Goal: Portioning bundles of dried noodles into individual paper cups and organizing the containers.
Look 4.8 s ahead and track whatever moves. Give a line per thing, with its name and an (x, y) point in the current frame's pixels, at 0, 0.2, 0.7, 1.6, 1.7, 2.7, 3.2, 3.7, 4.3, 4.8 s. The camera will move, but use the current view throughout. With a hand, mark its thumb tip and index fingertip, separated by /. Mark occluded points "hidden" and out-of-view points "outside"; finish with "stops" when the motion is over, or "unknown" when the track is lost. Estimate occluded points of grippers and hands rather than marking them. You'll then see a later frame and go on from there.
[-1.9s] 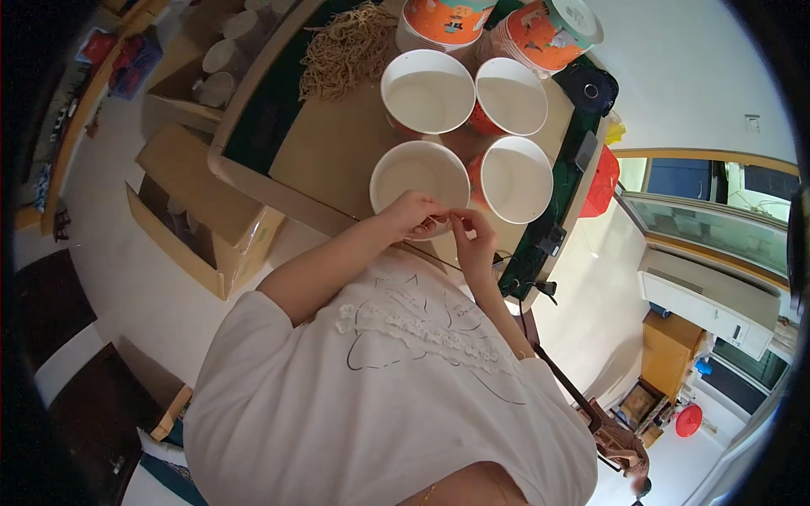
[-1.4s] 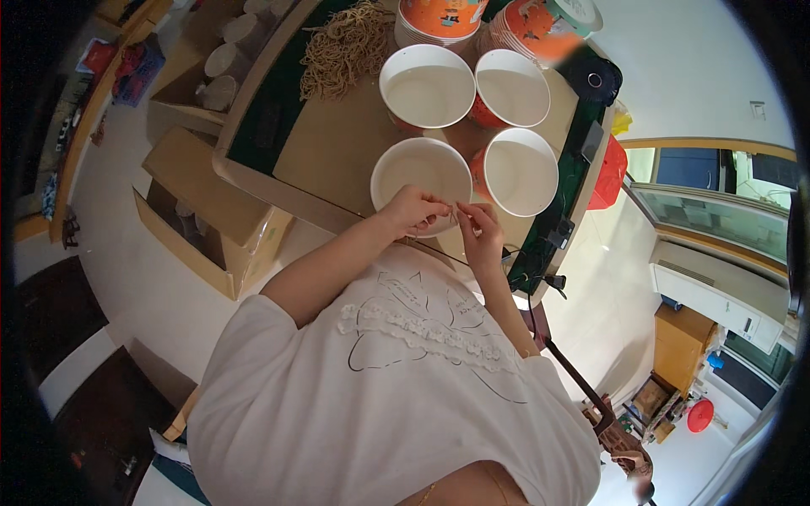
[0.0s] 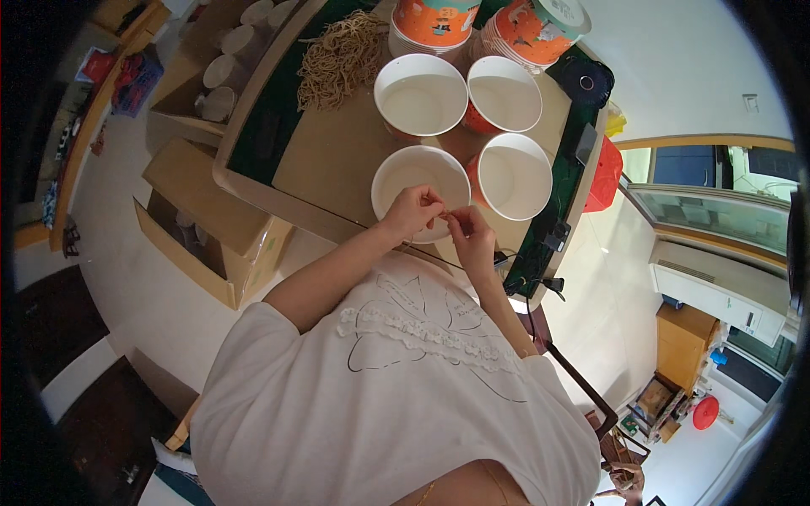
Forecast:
orange paper cup with white inside: (420, 178) (420, 178) (420, 178) (420, 178) (420, 178) (420, 178) (412, 194) (415, 215) (436, 183) (395, 208)
piece of tan twine: (444, 214) (444, 213) (452, 217) (451, 217) (451, 217) (467, 232) (448, 226) (436, 231) (418, 237) (432, 251)
left hand: (441, 208)/(439, 208) (440, 206)/(439, 206) (447, 218)/(446, 219) (446, 212)/(444, 210) (446, 208)/(443, 209) (463, 241)/(459, 240) (442, 235)/(437, 233) (370, 220)/(366, 221) (404, 204)/(410, 209) (357, 214)/(357, 224)
right hand: (450, 219)/(454, 218) (450, 219)/(453, 218) (454, 222)/(458, 219) (455, 225)/(460, 222) (456, 225)/(460, 221) (460, 229)/(464, 224) (452, 220)/(457, 201) (451, 185)/(441, 167) (420, 261)/(410, 262) (534, 230)/(529, 220)

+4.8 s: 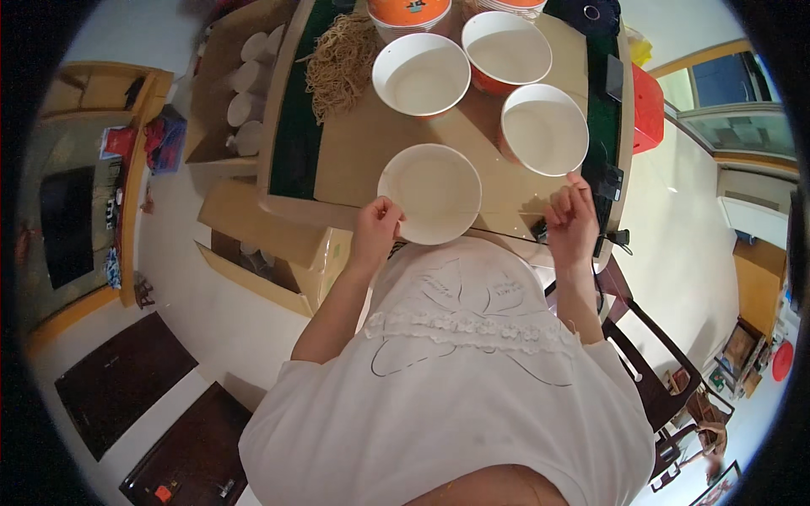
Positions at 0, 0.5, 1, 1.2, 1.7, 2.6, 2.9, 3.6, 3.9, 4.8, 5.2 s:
orange paper cup with white inside: (430, 194) (449, 197) (455, 165) (454, 159) (438, 148) (438, 148) (438, 148) (438, 148) (438, 148) (447, 150) (450, 151)
piece of tan twine: (475, 229) (444, 155) (430, 150) (442, 193) (408, 180) (487, 184) (489, 182) (495, 171) (490, 172) (478, 172) (478, 174)
left hand: (396, 208)/(398, 218) (412, 169)/(412, 152) (407, 155)/(403, 146) (405, 157)/(396, 139) (464, 172)/(466, 152) (477, 174)/(472, 184) (486, 174)/(480, 189) (481, 169)/(481, 168) (474, 168)/(476, 160) (469, 178)/(473, 164) (472, 180)/(475, 166)
right hand: (576, 185)/(568, 175) (557, 84)/(511, 63) (519, 113)/(473, 65) (527, 235)/(518, 212) (521, 192)/(520, 193) (498, 191)/(501, 190) (497, 189)/(500, 187) (504, 177)/(505, 177) (499, 174)/(500, 175) (483, 174)/(488, 170) (484, 178)/(490, 173)

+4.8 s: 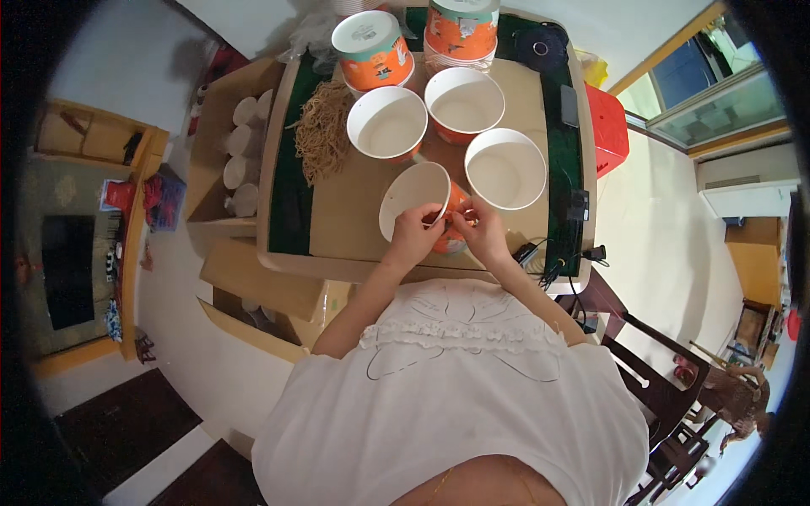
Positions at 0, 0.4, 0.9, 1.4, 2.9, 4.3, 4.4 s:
piece of tan twine: (449, 215) (450, 216) (452, 218) (468, 231) (472, 210) (465, 217) (465, 217)
left hand: (442, 221)/(445, 208) (445, 222)/(447, 210) (447, 222)/(449, 211) (462, 223)/(463, 220) (474, 235)/(470, 230) (461, 213)/(465, 220) (461, 213)/(464, 220)
right hand: (454, 215)/(458, 212) (455, 219)/(461, 214) (458, 220)/(464, 216) (473, 227)/(475, 226) (479, 213)/(480, 211) (472, 224)/(472, 218) (472, 224)/(472, 219)

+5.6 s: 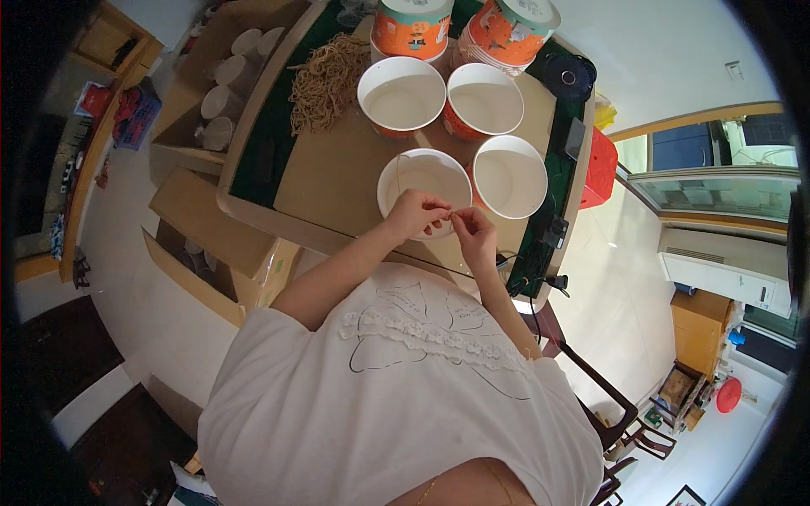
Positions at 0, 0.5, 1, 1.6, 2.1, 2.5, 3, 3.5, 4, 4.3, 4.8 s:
orange paper cup with white inside: (424, 183) (424, 183) (417, 203) (416, 230) (416, 230) (422, 220) (424, 230) (429, 233) (417, 233) (424, 220) outside
piece of tan twine: (451, 211) (449, 211) (449, 212) (450, 210) (451, 216) (457, 235) (450, 228) (462, 233) (395, 226) (352, 223) outside
left hand: (445, 212)/(447, 213) (445, 204)/(445, 205) (447, 204)/(446, 205) (447, 204)/(443, 208) (449, 207)/(441, 207) (447, 238)/(443, 238) (435, 225)/(432, 226) (401, 210)/(401, 188) (390, 198)/(389, 207) (387, 179)/(392, 186) outside
right hand: (454, 218)/(454, 217) (451, 219)/(455, 216) (452, 217)/(452, 214) (453, 216)/(453, 212) (452, 221)/(454, 218) (462, 239)/(464, 234) (469, 242)/(473, 234) (472, 231)/(485, 216) (464, 214)/(456, 225) (478, 208)/(464, 197) (605, 7)/outside

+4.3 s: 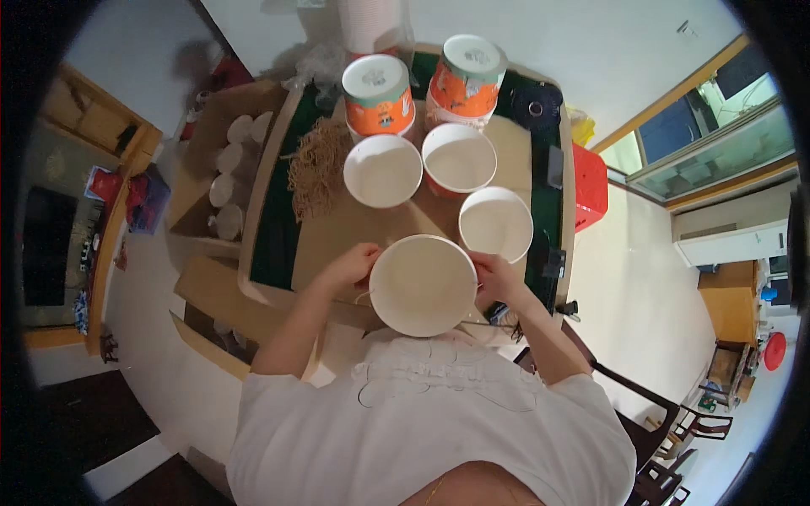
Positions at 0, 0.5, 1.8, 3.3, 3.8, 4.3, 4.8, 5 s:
orange paper cup with white inside: (423, 286) (483, 9) (469, 78) stops
orange paper cup with white inside: (382, 172) (382, 172) (381, 173) (409, 213) (409, 213) (409, 213) (407, 212) (410, 234)
piece of tan twine: (361, 297) (488, 25) hidden hidden hidden hidden hidden hidden
piece of tan twine: hidden hidden hidden hidden (296, 164) (406, 280) (453, 277) (451, 277)
left hand: (385, 254)/(392, 259) (428, 15)/outside (396, 214)/(395, 210) (353, 158)/(351, 157) (242, 152)/(238, 139) (401, 279)/(402, 269) (425, 254)/(429, 240) (413, 251)/(415, 242)
right hand: (470, 265)/(457, 257) (540, 37)/(526, 12) (486, 107)/(480, 79) (461, 318)/(458, 297) (455, 303)/(452, 283) (407, 291)/(409, 267) (460, 270)/(460, 272) (453, 259)/(453, 261)

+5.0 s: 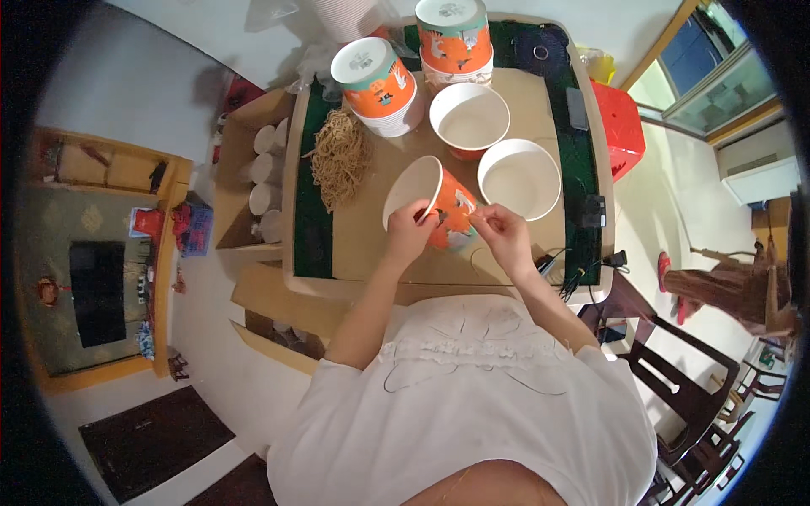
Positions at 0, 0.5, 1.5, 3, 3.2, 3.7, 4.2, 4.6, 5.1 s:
orange paper cup with white inside: (429, 204) (416, 227) (416, 222) (405, 232) stops
piece of tan twine: (476, 240) (440, 230) (464, 248) (477, 237) (477, 238) (467, 237) stops
left hand: (435, 220)/(436, 211) (431, 235)/(429, 223) (450, 234)/(453, 232) (476, 244)/(470, 240) (471, 234)/(472, 240) (462, 228)/(466, 236) (460, 235)/(465, 238) (457, 237)/(463, 235) (453, 235)/(457, 235)
right hand: (474, 221)/(475, 223) (445, 224)/(445, 222) (461, 239)/(463, 233) (479, 232)/(479, 230) (478, 237)/(479, 234) (472, 242)/(469, 234) stops

